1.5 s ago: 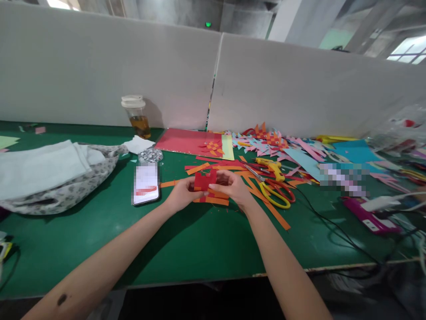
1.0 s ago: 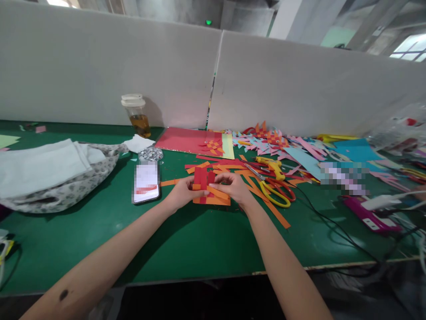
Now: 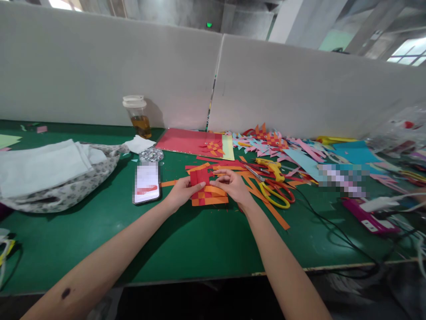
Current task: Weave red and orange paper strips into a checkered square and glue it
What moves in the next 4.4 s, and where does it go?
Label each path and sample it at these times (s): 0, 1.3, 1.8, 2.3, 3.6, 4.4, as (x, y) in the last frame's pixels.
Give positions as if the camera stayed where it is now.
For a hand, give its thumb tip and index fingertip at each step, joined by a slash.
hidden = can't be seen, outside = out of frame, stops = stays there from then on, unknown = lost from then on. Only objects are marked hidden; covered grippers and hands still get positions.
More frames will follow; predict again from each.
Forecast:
red and orange woven paper square: (206, 190) (205, 190) (208, 194) (214, 200) (214, 199) (213, 196)
left hand: (207, 183)/(207, 181) (204, 179)/(205, 177) (208, 184)/(208, 178) (210, 190)/(206, 186) stops
right hand: (211, 183)/(214, 174) (210, 183)/(212, 173) (209, 188)/(214, 191) (211, 184)/(212, 185) (211, 186)/(212, 174) (213, 186)/(214, 172)

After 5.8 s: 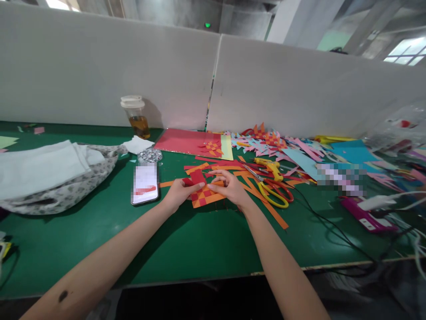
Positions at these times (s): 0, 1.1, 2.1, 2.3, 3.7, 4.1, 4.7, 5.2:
yellow hot glue gun: (270, 166) (270, 166) (270, 166) (270, 166) (287, 155) (259, 174) (234, 187) (235, 187)
left hand: (205, 183)/(202, 188) (206, 183)/(201, 173) (209, 203)/(198, 205) (210, 204)/(199, 205) (213, 208)/(200, 207) (210, 203)/(198, 208) (207, 206)/(202, 206) (208, 205)/(198, 206)
right hand: (209, 187)/(210, 174) (210, 183)/(213, 170) (207, 196)/(206, 183) (207, 194)/(206, 183) (285, 161)/(290, 160) (250, 185)/(261, 179) (238, 197)/(242, 186) (240, 195)/(242, 186)

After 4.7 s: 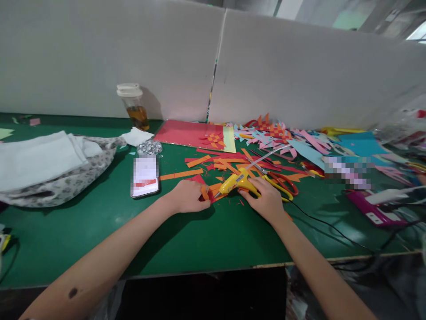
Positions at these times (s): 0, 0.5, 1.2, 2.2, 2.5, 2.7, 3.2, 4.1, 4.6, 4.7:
right hand: (241, 190)/(245, 179) (243, 189)/(246, 179) (240, 190)/(247, 177) (250, 187)/(247, 179) (251, 189)/(246, 180) (251, 189)/(245, 180) (253, 186)/(249, 177) (246, 186)/(251, 176) (243, 189)/(248, 178) (243, 189)/(249, 178)

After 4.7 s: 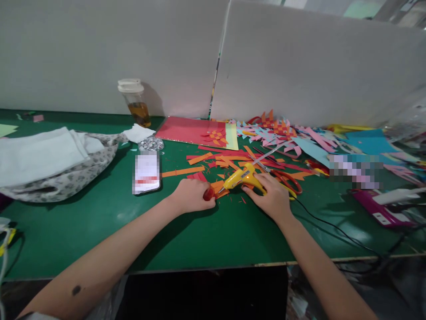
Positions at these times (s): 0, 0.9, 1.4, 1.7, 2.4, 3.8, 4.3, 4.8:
red and orange woven paper square: (212, 189) (211, 190) (211, 190) (211, 190) (212, 190) (202, 182) stops
yellow hot glue gun: (243, 176) (240, 179) (239, 179) (238, 178) (241, 178) (234, 165) (217, 167) (223, 174)
left hand: (213, 198)/(202, 197) (213, 198)/(204, 197) (213, 199)/(203, 196) (213, 199)/(204, 196) (213, 199)/(204, 197) (231, 187)/(233, 181) (222, 182)/(223, 179) (228, 192)/(234, 187)
right hand: (245, 187)/(251, 176) (241, 190)/(247, 177) (242, 190)/(247, 178) (240, 190)/(245, 177) (246, 186)/(247, 177) (234, 185)/(241, 183) (253, 192)/(268, 176) (275, 192)/(271, 184)

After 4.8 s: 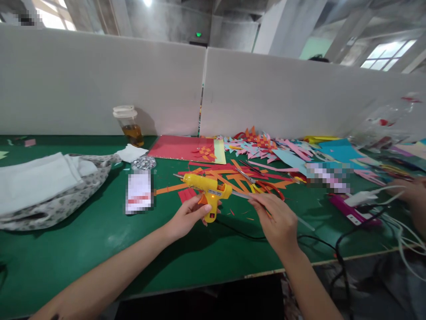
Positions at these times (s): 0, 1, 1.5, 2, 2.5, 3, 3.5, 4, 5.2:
red and orange woven paper square: (191, 197) (191, 197) (202, 204) stops
yellow hot glue gun: (208, 188) (214, 190) (249, 172) (242, 191) (232, 197) (230, 195) stops
left hand: (213, 205)/(219, 200) (216, 213)/(218, 210) (210, 217)/(202, 202) (201, 210)/(199, 205) (199, 213)/(199, 204) stops
right hand: (253, 203)/(249, 196) (206, 208)/(214, 198) (236, 182)/(251, 181) (235, 194)/(242, 184) (233, 202)/(236, 201) stops

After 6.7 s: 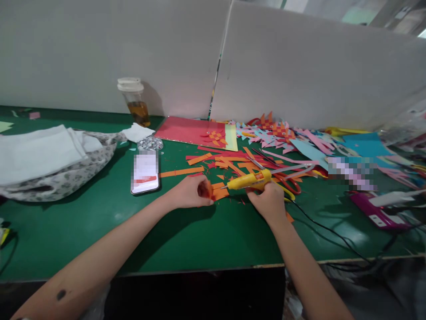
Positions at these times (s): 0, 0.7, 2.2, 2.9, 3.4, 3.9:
yellow hot glue gun: (252, 180) (266, 172) (260, 177) (296, 183) (249, 167) (226, 173)
left hand: (210, 202)/(207, 192) (216, 200)/(207, 194) (214, 210)/(218, 201) (212, 207)/(219, 201) stops
right hand: (248, 187)/(253, 186) (255, 178)/(266, 179) (254, 181)/(272, 177) (277, 178)/(275, 184) (239, 169)/(239, 173) (219, 186)/(231, 173)

